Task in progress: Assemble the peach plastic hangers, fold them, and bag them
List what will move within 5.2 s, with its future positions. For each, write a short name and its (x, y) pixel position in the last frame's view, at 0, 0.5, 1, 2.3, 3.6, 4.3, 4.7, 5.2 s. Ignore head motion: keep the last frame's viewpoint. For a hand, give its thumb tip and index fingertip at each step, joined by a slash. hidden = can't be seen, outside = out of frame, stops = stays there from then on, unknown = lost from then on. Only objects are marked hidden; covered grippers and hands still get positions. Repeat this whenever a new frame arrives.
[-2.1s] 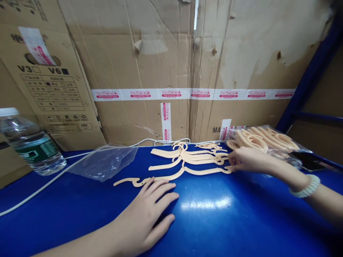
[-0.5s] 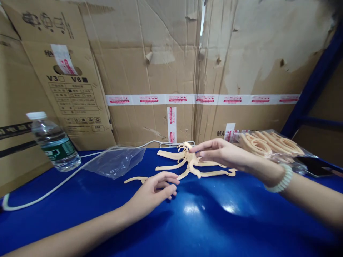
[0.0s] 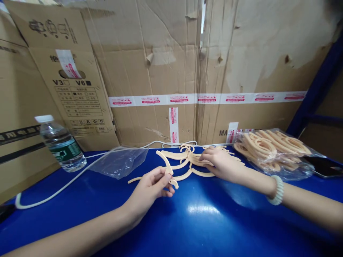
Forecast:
peach plastic hanger: (189, 159) (193, 154) (211, 171) (205, 176) (195, 179) (192, 175) stops
peach hanger end piece: (168, 171) (141, 173) (147, 174) (143, 180) (147, 184) (145, 182) stops
left hand: (176, 173)/(173, 179) (159, 176)/(153, 174) (160, 176)/(154, 182) (163, 182)/(154, 187) (175, 236)/(182, 205) (171, 211)/(174, 184) (170, 209)/(175, 185) (170, 208)/(175, 184)
right hand: (203, 163)/(199, 165) (207, 161)/(210, 163) (223, 177)/(217, 175) (223, 189)/(214, 184) (220, 182)/(217, 185) (219, 179)/(215, 177) (221, 178)/(217, 178) (222, 177)/(214, 173)

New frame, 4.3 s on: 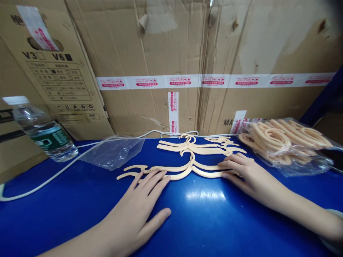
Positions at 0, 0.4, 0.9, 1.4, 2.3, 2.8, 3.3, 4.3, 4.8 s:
left hand: (168, 207)/(172, 178) (167, 205)/(173, 179) (167, 204)/(173, 178) (168, 208)/(183, 203) (156, 204)/(179, 212) (152, 202)/(176, 206) (153, 204)/(175, 205) (151, 198)/(172, 208) (152, 196)/(170, 210)
right hand: (223, 173)/(218, 170) (225, 171)/(220, 171) (227, 171)/(217, 167) (224, 193)/(214, 197) stops

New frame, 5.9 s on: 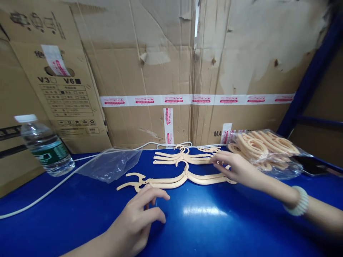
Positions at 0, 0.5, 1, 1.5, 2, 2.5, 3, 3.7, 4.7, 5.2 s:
peach plastic hanger: (183, 159) (183, 159) (183, 159) (183, 159) (183, 159) (183, 159) (184, 159) (206, 165) (206, 196) (199, 186)
peach hanger end piece: hidden (209, 149) (209, 143) (168, 191) outside (168, 245) (161, 186) (134, 180) (138, 188) (127, 189)
left hand: (148, 210)/(164, 223) (167, 218)/(180, 228) (167, 216)/(182, 218) (177, 203)/(179, 207) outside outside (170, 186)/(172, 195) (148, 184)/(144, 188) (151, 192)/(146, 197) (150, 191)/(140, 194)
right hand: (216, 163)/(210, 165) (206, 151)/(205, 146) (207, 144)/(208, 146) (165, 188)/(171, 191) outside (144, 209)/(148, 211) (197, 163)/(197, 164) (214, 177)/(213, 177) (221, 197)/(210, 194) (215, 202)/(208, 193)

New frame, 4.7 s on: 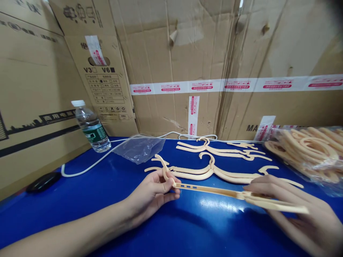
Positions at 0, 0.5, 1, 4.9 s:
peach plastic hanger: (242, 195) (234, 183) (231, 161) (215, 177)
peach hanger end piece: (167, 173) (157, 172) (166, 174) (160, 177)
left hand: (181, 179)/(174, 183) (180, 178)/(168, 179) (193, 231)/(197, 228) unknown
right hand: (261, 201)/(247, 194) (252, 204)/(244, 192) (251, 185)/(246, 181) (248, 185)/(243, 192)

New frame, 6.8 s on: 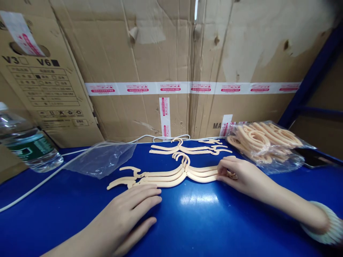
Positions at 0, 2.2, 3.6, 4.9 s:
peach plastic hanger: (180, 150) (180, 150) (180, 150) (202, 179)
peach hanger end piece: hidden (210, 142) (143, 181) (131, 186)
left hand: (149, 217)/(163, 201) (151, 209)/(163, 212) (152, 190)/(151, 197) (146, 187)/(147, 192)
right hand: (220, 175)/(222, 177) (206, 143)/(204, 139) (191, 153)/(191, 151) (218, 183)/(207, 179)

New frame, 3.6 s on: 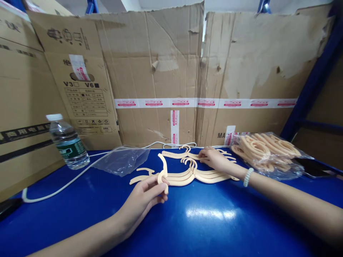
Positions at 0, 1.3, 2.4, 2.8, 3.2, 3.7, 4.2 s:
peach plastic hanger: (188, 156) (209, 176) (204, 178) (209, 159) (201, 167) (196, 180) (197, 175)
peach hanger end piece: (163, 175) (154, 178) (145, 177) (147, 177) (152, 175) (147, 183) (152, 178)
left hand: (170, 182)/(169, 188) (166, 179)/(165, 184) (164, 180)/(153, 184) (164, 177)/(163, 185) (178, 234)/(188, 227) (172, 219)/(178, 191) (167, 206)/(176, 203)
right hand: (198, 159)/(198, 157) (222, 182)/(213, 178) (223, 191)/(212, 184) (222, 179)/(219, 174) (219, 182)/(212, 179) (219, 183)/(214, 185) (221, 181)/(215, 183)

